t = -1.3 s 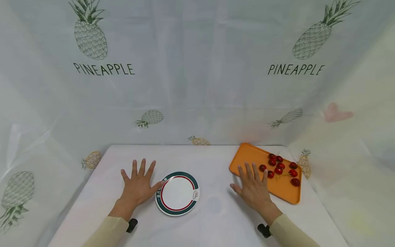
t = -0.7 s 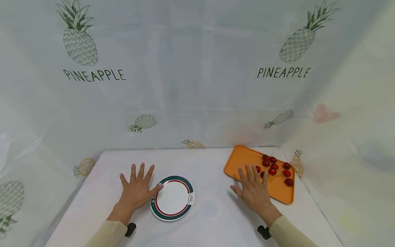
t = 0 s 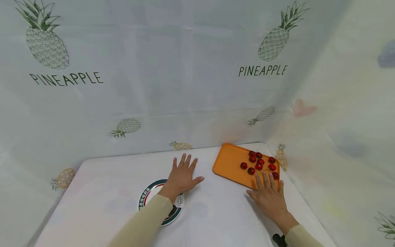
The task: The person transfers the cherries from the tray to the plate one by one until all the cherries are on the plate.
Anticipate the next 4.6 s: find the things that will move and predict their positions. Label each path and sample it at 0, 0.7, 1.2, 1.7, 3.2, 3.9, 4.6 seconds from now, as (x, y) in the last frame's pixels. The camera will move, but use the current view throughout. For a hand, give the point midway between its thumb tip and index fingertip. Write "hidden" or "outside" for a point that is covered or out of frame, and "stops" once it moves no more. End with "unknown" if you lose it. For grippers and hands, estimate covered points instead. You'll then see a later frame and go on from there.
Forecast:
orange tray: (247, 168) (247, 169) (237, 170) (230, 175) (222, 188) stops
left hand: (200, 170) (222, 181) (217, 194) (212, 209) (199, 232) (166, 199) (143, 190)
right hand: (254, 186) (273, 193) unknown

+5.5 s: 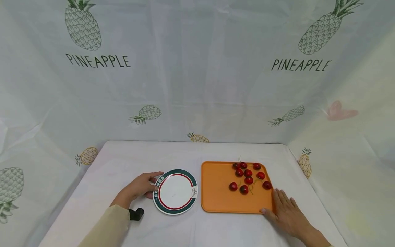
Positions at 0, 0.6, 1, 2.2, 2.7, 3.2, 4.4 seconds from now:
red cherry: (233, 187) (233, 187) (233, 187) (234, 186) (233, 186) (229, 183) (204, 172)

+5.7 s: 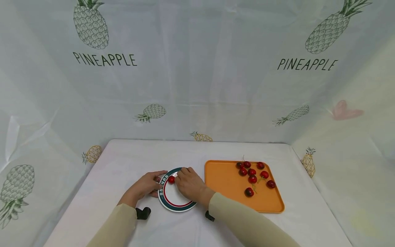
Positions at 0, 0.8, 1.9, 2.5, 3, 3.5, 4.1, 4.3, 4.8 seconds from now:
red cherry: (249, 192) (249, 192) (249, 192) (248, 191) (239, 186) (227, 174) (204, 169) (197, 170) (183, 174)
right hand: (179, 186) (192, 184) (262, 190) (260, 191) (252, 192) (239, 181) (217, 175) (210, 175) (194, 178)

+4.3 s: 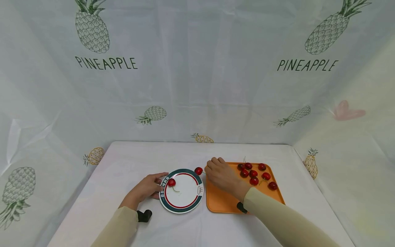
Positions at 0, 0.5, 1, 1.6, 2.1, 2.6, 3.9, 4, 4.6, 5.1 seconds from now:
red cherry: (198, 171) (184, 175) (180, 177) stops
right hand: (211, 176) (195, 179) (189, 181) (186, 181) (185, 183) (196, 180) (270, 183) (270, 184) (267, 185) (265, 181)

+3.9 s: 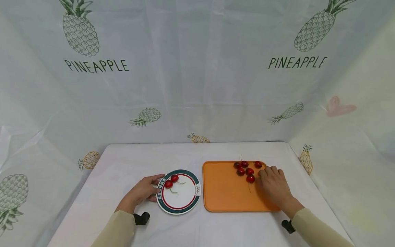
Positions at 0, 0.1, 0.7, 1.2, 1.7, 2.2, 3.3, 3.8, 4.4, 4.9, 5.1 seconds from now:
red cherry: (249, 172) (249, 172) (249, 172) (248, 169) (236, 166) (219, 166) (185, 174) (181, 176) stops
right hand: (266, 180) (266, 181) (263, 183) (261, 178) (248, 173) (231, 173) (194, 181) (191, 182) (187, 185) (194, 182) (203, 180)

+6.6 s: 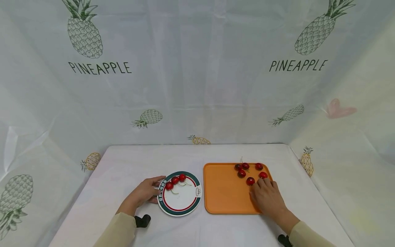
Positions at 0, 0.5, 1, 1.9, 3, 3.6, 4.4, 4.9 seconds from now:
red cherry: (250, 181) (250, 181) (250, 181) (244, 185) (180, 191) (169, 198) stops
right hand: (257, 195) (263, 192) (264, 193) (260, 191) (195, 192) (183, 197) (185, 193) (217, 179)

